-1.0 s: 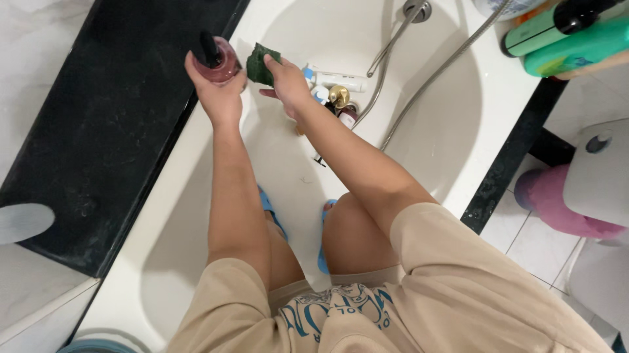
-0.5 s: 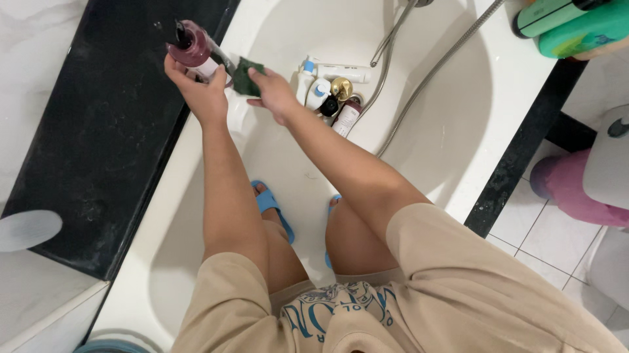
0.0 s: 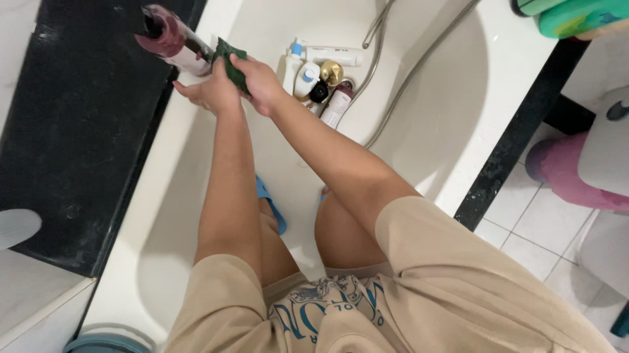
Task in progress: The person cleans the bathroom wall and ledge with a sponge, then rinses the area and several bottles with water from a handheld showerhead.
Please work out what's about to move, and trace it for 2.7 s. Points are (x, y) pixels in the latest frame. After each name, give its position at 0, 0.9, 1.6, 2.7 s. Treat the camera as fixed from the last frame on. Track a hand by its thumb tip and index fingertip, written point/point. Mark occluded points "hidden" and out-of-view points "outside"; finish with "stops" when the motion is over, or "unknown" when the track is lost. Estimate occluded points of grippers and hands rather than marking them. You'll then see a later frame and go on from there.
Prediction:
dark green sponge: (231, 63) (302, 64) (271, 15) (266, 63)
amber square pump bottle: hidden (295, 89) (263, 45) (246, 99)
left hand: (224, 57)/(177, 76) (298, 97)/(299, 101) (252, 17)/(245, 10) (234, 87)/(265, 68)
right hand: (235, 53)/(227, 54) (303, 70)/(306, 68) (276, 16)/(272, 17) (272, 94)/(271, 64)

